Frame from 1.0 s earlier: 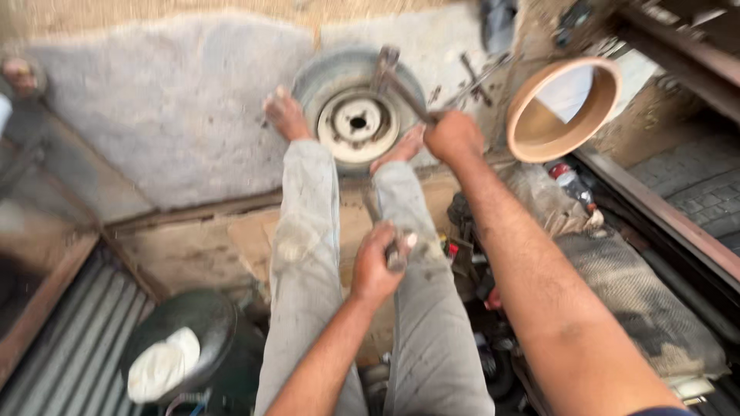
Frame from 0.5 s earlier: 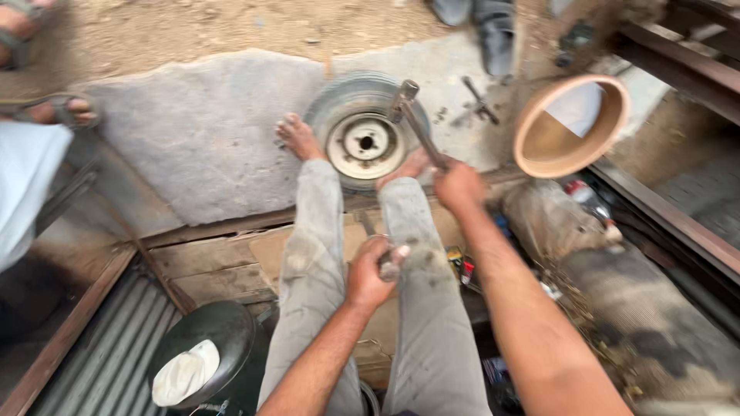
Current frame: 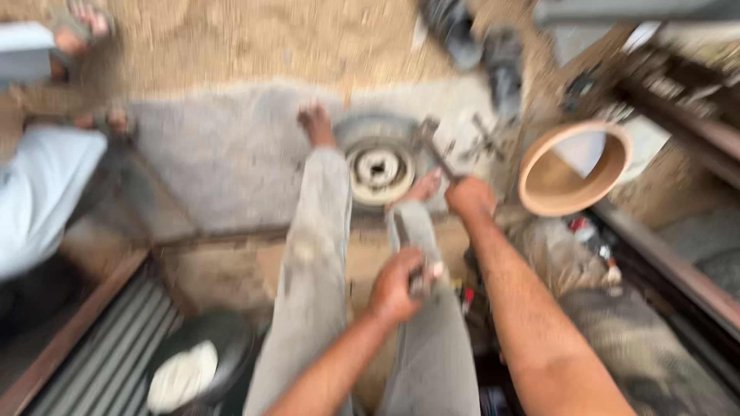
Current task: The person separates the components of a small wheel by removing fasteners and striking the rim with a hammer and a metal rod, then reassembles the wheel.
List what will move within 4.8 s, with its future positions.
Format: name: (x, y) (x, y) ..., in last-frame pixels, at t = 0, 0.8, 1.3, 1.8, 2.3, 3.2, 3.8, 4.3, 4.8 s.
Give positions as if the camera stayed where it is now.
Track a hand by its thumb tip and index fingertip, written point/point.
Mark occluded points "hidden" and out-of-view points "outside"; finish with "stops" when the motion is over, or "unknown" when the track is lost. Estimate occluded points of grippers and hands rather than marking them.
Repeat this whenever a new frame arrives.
small wheel with grey tire: (377, 163) (377, 163) (377, 163) (377, 163) (377, 163) (357, 178) (350, 165) (381, 171) (381, 171)
hammer: (442, 161) (437, 159) (437, 167) (405, 256) (412, 276) (409, 278) (408, 270) (415, 271) (418, 228)
metal rod: (410, 266) (404, 260) (391, 264) (365, 285) (396, 309) (395, 312) (395, 306) (401, 303) (394, 261)
left hand: (436, 268)/(421, 265) (423, 252)/(410, 247) (412, 265)/(398, 260) (381, 317)/(379, 304) (367, 260)/(369, 229) (346, 161)/(350, 151) (315, 201)/(302, 192) (371, 220)/(368, 221) (393, 309)/(386, 311)
right hand: (454, 183)/(457, 180) (444, 188)/(449, 185) (435, 199)/(446, 204) (403, 270)/(390, 262) (403, 296)/(395, 284) (400, 298)/(393, 289) (398, 291)/(392, 282) (403, 291)/(399, 284) (401, 250)/(395, 249)

